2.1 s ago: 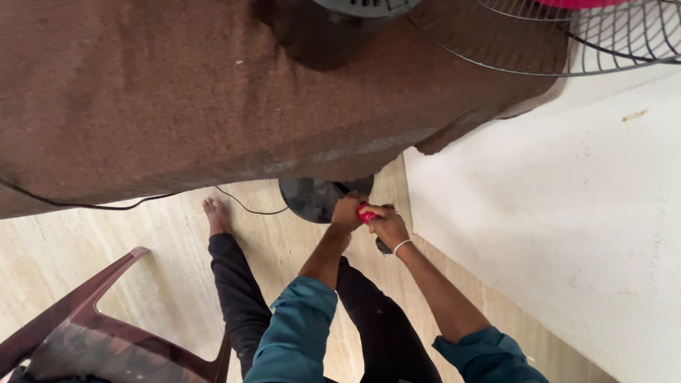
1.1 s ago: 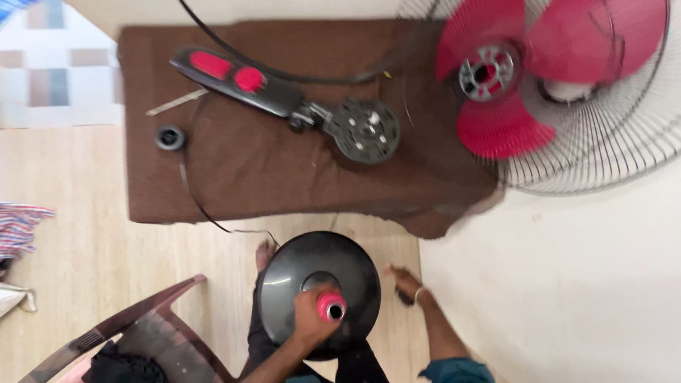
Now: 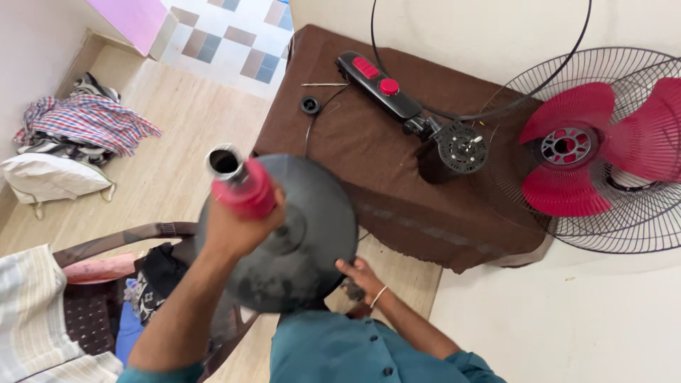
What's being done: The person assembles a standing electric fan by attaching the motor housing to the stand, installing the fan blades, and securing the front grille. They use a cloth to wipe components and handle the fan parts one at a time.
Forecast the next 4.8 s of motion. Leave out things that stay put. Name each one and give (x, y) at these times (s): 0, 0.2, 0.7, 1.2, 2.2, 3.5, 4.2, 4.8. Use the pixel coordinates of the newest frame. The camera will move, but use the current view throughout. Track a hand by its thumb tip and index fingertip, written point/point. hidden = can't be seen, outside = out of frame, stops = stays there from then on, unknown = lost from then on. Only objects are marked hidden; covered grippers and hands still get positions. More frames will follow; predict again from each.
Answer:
black fan stand with round base and red collar: (277, 226) (298, 185) (313, 143) (317, 140) (307, 124) (282, 114) (284, 109) (312, 116)
small grey wiping cloth: (353, 288) (361, 261) (363, 225) (368, 216) (368, 152) outside outside (360, 63)
left hand: (279, 206)/(271, 195) (301, 159)/(293, 148) (326, 86)/(320, 82) (339, 86)/(336, 76) (359, 74)/(355, 59) (362, 70)/(367, 33) (352, 81)/(365, 45) (337, 85)/(363, 20)
right hand: (337, 261)/(332, 261) (352, 232)/(348, 235) (361, 196)/(361, 199) (369, 189)/(372, 191) (383, 130)/(387, 132) outside outside (354, 54)/(371, 54)

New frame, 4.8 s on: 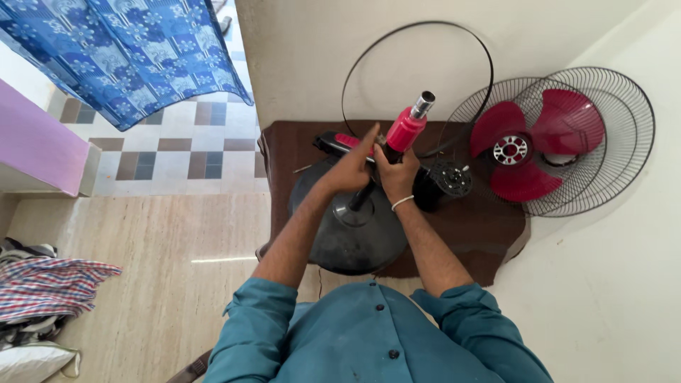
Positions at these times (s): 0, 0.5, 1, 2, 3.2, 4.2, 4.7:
black fan stand with round base and red collar: (356, 202) (351, 202) (354, 202) (345, 186) (348, 183) (356, 187) (354, 196)
small grey wiping cloth: (381, 149) hidden hidden hidden hidden (357, 240) (348, 210)
left hand: (369, 171)/(380, 120) (422, 117)/(432, 95) (428, 122)/(437, 97) (432, 126)/(441, 100) (430, 132)/(435, 110) (407, 166)/(388, 127) (398, 180)/(386, 168)
right hand: (375, 144)/(387, 140) (386, 141)/(390, 135) (357, 185)/(365, 183) (335, 243)/(340, 221) (317, 253)/(317, 235) (356, 257)/(354, 239) (324, 273)/(313, 261)

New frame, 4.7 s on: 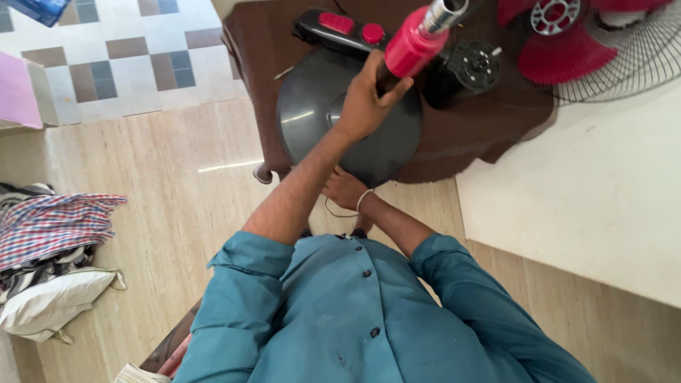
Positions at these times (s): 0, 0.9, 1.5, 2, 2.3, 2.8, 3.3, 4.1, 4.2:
black fan stand with round base and red collar: (351, 113) (339, 106) (344, 112) (343, 118) (352, 119) (357, 125) (353, 130) (357, 135) (359, 139)
small grey wiping cloth: (344, 119) (318, 49) (338, 141) (417, 105) (382, 100) (323, 92) (331, 70) (397, 180) (385, 188)
left hand: (407, 85)/(391, 68) (409, 94)/(392, 69) (390, 104)/(396, 73) (391, 108)/(403, 79) (397, 112)/(406, 91) (398, 134)/(415, 114) (395, 136)/(410, 114) (389, 136)/(407, 116) (389, 135)/(407, 114)
right hand: (325, 191)/(312, 180) (307, 77)/(308, 57) (347, 166)/(339, 150) (407, 118)/(414, 103) (363, 122)/(366, 107) (339, 112)/(327, 100) (339, 91)/(333, 75) (380, 189)/(392, 179) (364, 198)/(374, 181)

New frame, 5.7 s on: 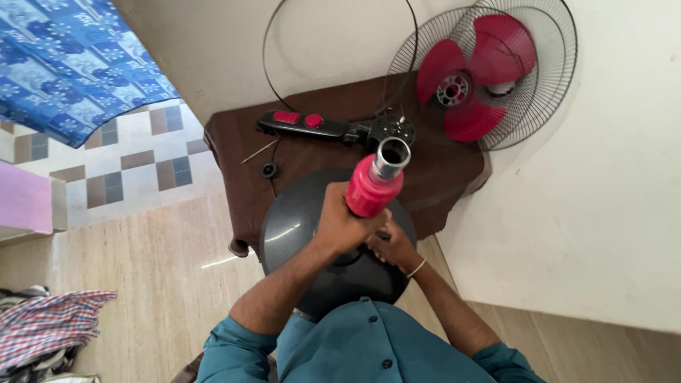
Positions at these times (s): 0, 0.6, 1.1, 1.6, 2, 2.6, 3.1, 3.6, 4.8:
black fan stand with round base and red collar: (340, 236) (409, 276) (476, 311) (448, 294) (433, 275) (428, 272) (428, 271) (429, 262) (399, 256)
small grey wiping cloth: (381, 236) (524, 336) (546, 308) (490, 298) (464, 272) (453, 268) (453, 270) (463, 265) (393, 196)
left hand: (386, 215)/(381, 209) (481, 313)/(493, 291) (504, 345)/(501, 333) (468, 323)/(471, 311) (449, 291)/(449, 287) (450, 284)/(447, 275) (448, 277)/(443, 272) (428, 268)/(425, 260) (363, 217)/(360, 194)
right hand: (368, 239)/(369, 223) (535, 317)/(522, 294) (526, 338)/(542, 310) (481, 313)/(485, 301) (457, 286)/(462, 276) (448, 280)/(451, 272) (444, 279)/(449, 274) (450, 265)/(454, 257) (394, 179)/(392, 180)

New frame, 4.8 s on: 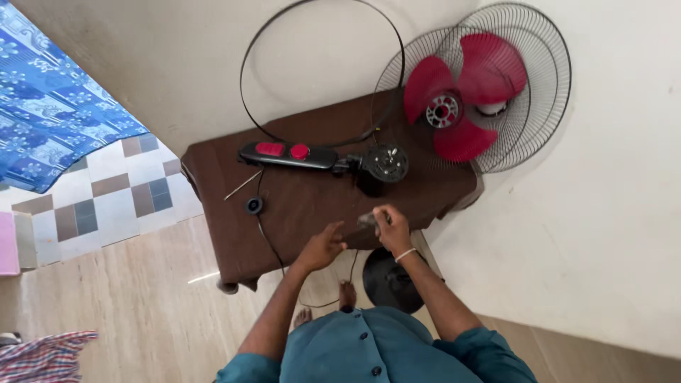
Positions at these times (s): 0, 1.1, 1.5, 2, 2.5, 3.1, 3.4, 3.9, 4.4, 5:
small grey wiping cloth: (371, 220) (328, 202) (324, 208) (314, 232) (307, 250) (322, 240) (311, 237) (336, 235) (383, 245) (406, 267)
black power cord: (281, 266) (281, 266) (274, 241) (294, 238) (304, 223) (315, 203) (291, 184) (303, 166) (354, 148) (333, 159)
left hand: (344, 242)/(340, 218) (271, 243)/(257, 228) (262, 234)/(259, 235) (288, 233)/(291, 230) (291, 209)/(298, 211) (287, 203)/(291, 183) (260, 165)/(263, 154) (316, 202)/(331, 181) (285, 168)/(314, 141) (249, 115)/(263, 102)
right hand: (372, 204)/(370, 204) (323, 226)/(317, 200) (319, 223)/(323, 216) (318, 227)/(318, 218) (301, 227)/(295, 232) (322, 211)/(320, 223) (307, 211)/(309, 226) (339, 200)/(335, 215) (388, 207)/(382, 222) (413, 236)/(405, 249)

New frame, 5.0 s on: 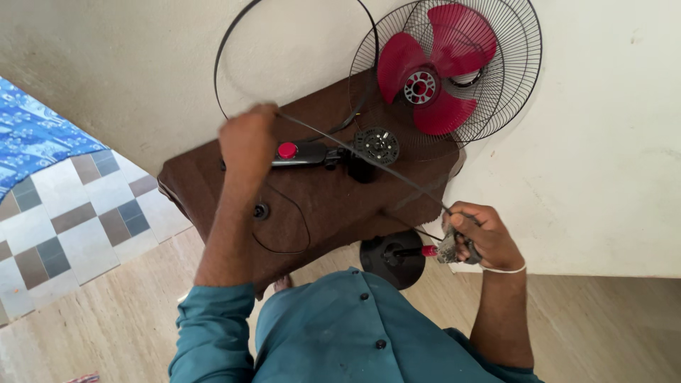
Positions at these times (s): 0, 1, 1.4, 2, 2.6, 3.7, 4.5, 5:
small grey wiping cloth: (453, 243) (388, 232) (447, 217) (408, 216) (330, 236) (327, 236) (343, 225) (331, 229)
black power cord: (356, 152) (338, 155) (334, 153) (295, 193) (253, 261) (227, 180) stops
left hand: (266, 122)/(278, 106) (282, 95)/(295, 100) (242, 114)/(253, 120) (180, 169)/(186, 166) (217, 239)/(227, 229) (274, 227)/(261, 205) (281, 232)/(283, 213) (277, 211)/(274, 199)
right hand: (455, 212)/(446, 226) (382, 202)/(382, 211) (453, 191)/(451, 195) (397, 211)/(402, 201) (325, 240)/(331, 235) (335, 250)/(323, 242) (341, 217)/(342, 214) (323, 223)/(328, 227)

